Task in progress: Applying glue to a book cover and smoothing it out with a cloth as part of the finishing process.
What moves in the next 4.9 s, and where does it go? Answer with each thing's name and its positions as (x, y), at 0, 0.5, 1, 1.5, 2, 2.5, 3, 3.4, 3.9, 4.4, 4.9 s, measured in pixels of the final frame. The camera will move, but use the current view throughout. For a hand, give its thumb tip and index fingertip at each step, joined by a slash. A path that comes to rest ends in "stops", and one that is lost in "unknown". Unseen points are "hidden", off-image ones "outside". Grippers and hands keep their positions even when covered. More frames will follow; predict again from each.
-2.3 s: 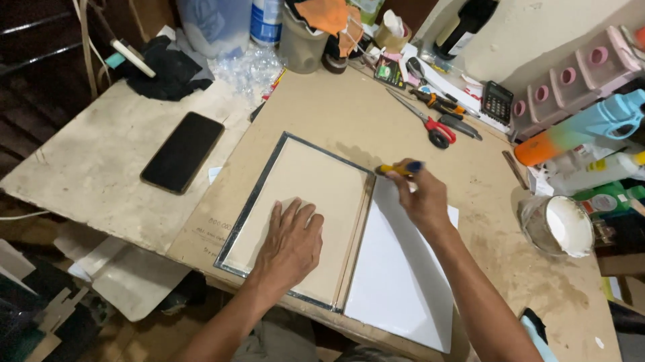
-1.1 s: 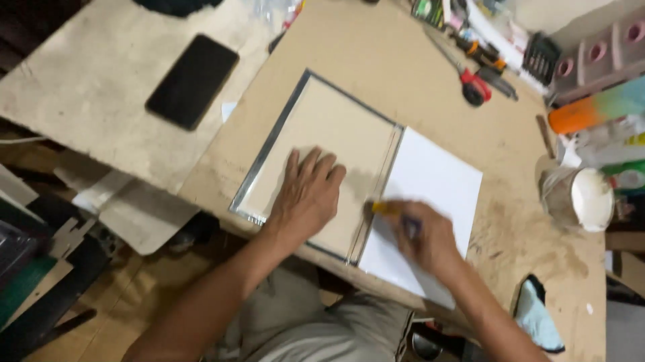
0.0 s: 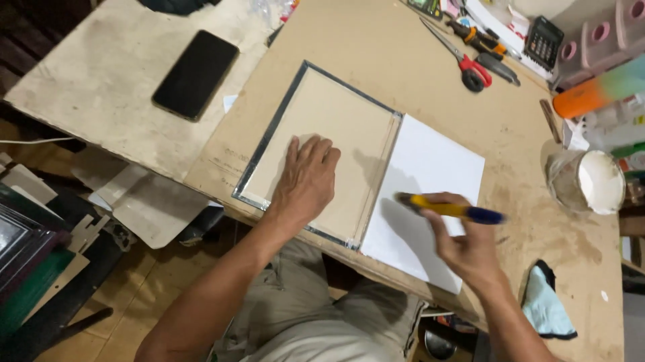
yellow and blue glue brush: (446, 208) (419, 110) (482, 198) (506, 264) (611, 204) (613, 240) stops
black hardcover book: (373, 179) (373, 179) (373, 179) (373, 179) (373, 179) (373, 179) (375, 174) (378, 173) (379, 177) (370, 195) (377, 201)
left hand: (325, 166)/(335, 157) (326, 168)/(336, 157) (347, 176)/(338, 161) (384, 225)/(378, 169) (382, 244)/(384, 181) (326, 126)/(283, 93) (311, 133)/(305, 120) (300, 145)/(293, 139) (308, 138)/(306, 117) (317, 122)/(321, 117) (358, 125)/(351, 115)
right hand: (428, 214)/(431, 200) (411, 121)/(410, 118) (472, 211)/(460, 200) (485, 263)/(478, 253) (600, 192)/(600, 192) (554, 214)/(562, 211) (517, 231)/(492, 216) (526, 248)/(497, 226) (509, 243)/(489, 231) (478, 232)/(461, 223) (471, 233)/(458, 232)

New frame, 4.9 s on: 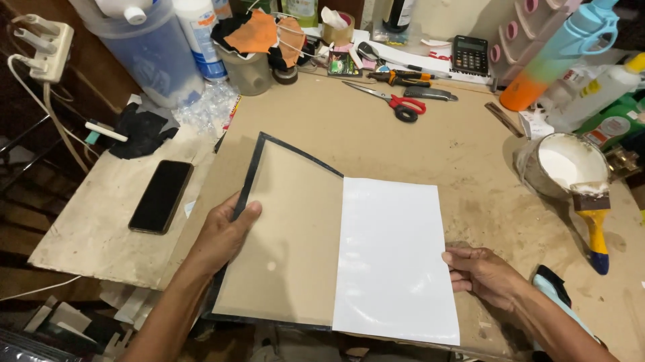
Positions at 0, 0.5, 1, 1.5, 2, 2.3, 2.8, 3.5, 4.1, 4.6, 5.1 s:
yellow and blue glue brush: (595, 223) (595, 223) (630, 224) (432, 259) outside (602, 216) (601, 225) stops
black hardcover book: (337, 251) (332, 249) (327, 250) (327, 250) (327, 250) (327, 250) (331, 249) (337, 245) (336, 250) (378, 211) (375, 194)
left hand: (259, 202)/(266, 190) (254, 203)/(256, 199) (330, 292)/(327, 285) (356, 333)/(349, 309) (322, 279)/(319, 265) (239, 228)/(216, 209) (248, 208)/(251, 207) (241, 213)/(251, 199) (258, 204)/(262, 187) (338, 203)/(331, 145) (358, 272)/(356, 211)
right hand: (441, 257)/(433, 259) (470, 243)/(446, 242) (634, 217)/(631, 220) (420, 262)/(418, 264) outside (606, 214)/(597, 210) (487, 256)/(469, 247) (450, 270)/(438, 267) (445, 267)/(434, 262) (448, 249)/(432, 224) (381, 307)/(365, 264)

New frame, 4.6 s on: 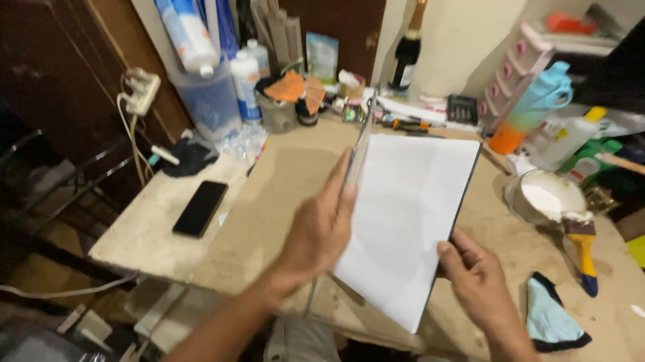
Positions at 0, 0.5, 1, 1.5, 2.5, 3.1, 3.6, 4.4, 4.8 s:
black hardcover book: (383, 221) (379, 201) (373, 195) (355, 194) (333, 162) (339, 164) (401, 260) (420, 285) (359, 231)
left hand: (351, 191)/(347, 154) (364, 246)/(364, 203) (373, 260)/(372, 216) (354, 253)/(357, 216) (321, 160)/(314, 136) (342, 170)/(324, 142) (377, 262)/(395, 229) (344, 216)/(342, 200) (353, 197)/(324, 178)
right hand: (439, 246)/(427, 229) (381, 268)/(370, 236) (373, 250)/(376, 236) unknown

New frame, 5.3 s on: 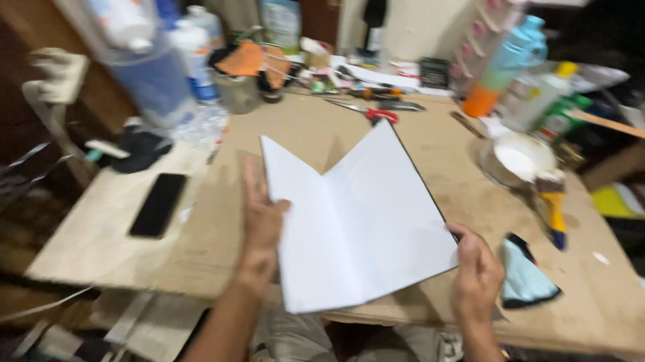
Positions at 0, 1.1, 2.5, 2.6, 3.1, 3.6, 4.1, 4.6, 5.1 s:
black hardcover book: (351, 226) (352, 206) (347, 205) (348, 200) (346, 195) (345, 198) (343, 202) (352, 204) (353, 200)
light blue, red and black cloth: (526, 275) (345, 193) (350, 246) (348, 222) (353, 202) (378, 199) (342, 188) (347, 154) (407, 196)
left hand: (292, 207)/(254, 157) (336, 114)/(335, 98) (329, 107)/(329, 90) (329, 108)/(330, 91) (336, 112)/(339, 93) (332, 111)/(341, 98) (326, 107)/(336, 95) (335, 111)/(345, 94) (337, 113)/(347, 91)
right hand: (468, 242)/(447, 231) (342, 218)/(334, 213) (351, 276)/(333, 259) (351, 251)/(337, 242) (362, 223)/(359, 224) (361, 241)/(359, 238) (346, 217)/(338, 209) (354, 176)/(352, 180) (408, 217)/(406, 215)

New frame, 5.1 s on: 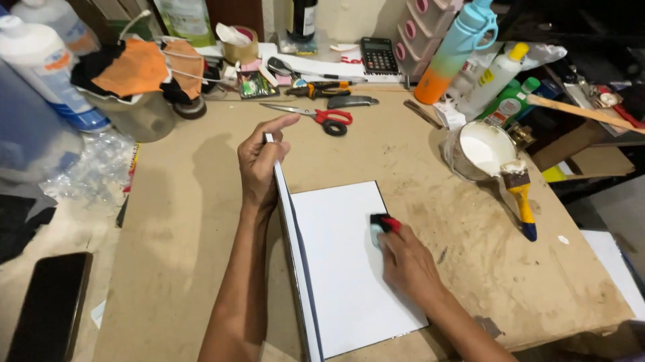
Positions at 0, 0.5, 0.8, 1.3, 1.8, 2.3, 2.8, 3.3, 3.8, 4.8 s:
black hardcover book: (328, 261) (320, 264) (327, 267) (330, 262) (314, 272) (325, 265) (315, 270) (308, 270) (228, 270) (285, 286)
light blue, red and black cloth: (383, 227) (403, 260) (436, 327) (351, 330) (310, 188) (358, 299) (438, 300) (434, 292) (428, 354) (374, 335)
left hand: (286, 150)/(293, 118) (273, 143)/(289, 115) (272, 138)/(263, 151) (271, 145)/(255, 161) (272, 147)/(281, 113) (274, 145)/(288, 117) (270, 149)/(276, 106) (246, 150)/(229, 114) (181, 187)/(178, 164) (316, 325)/(300, 282)
right hand: (384, 245)/(380, 240) (405, 273)/(393, 255) (457, 357)/(438, 340) outside (296, 205)/(296, 204) (352, 313)/(340, 299) (437, 277)/(424, 275) (431, 266)/(420, 266) (451, 322)/(428, 300) outside/(365, 345)

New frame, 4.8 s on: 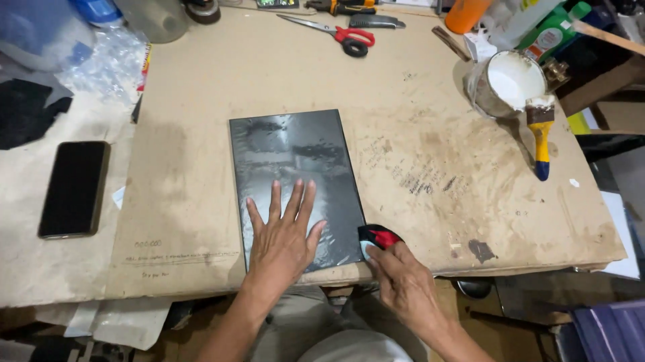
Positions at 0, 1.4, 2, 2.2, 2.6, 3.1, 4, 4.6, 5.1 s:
black hardcover book: (297, 189) (297, 189) (296, 188) (301, 176) (399, 199) (321, 215) stops
light blue, red and black cloth: (377, 239) (382, 262) (367, 214) (372, 218) (485, 233) (450, 234) (356, 141) (402, 266) (459, 176)
left hand: (324, 225)/(312, 184) (307, 218)/(285, 177) (242, 170)/(213, 161) (268, 134)/(269, 139) (381, 221)/(420, 213) (300, 241)/(326, 204) (361, 271)/(343, 215) (338, 256)/(337, 218) (277, 303)/(292, 311)
right hand: (376, 264)/(368, 247) (398, 289)/(384, 279) (365, 232)/(361, 222) (380, 227)/(373, 219) (511, 219)/(503, 212) (457, 239)/(447, 227) (360, 146)/(364, 152) (400, 288)/(396, 277) (468, 196)/(461, 190)

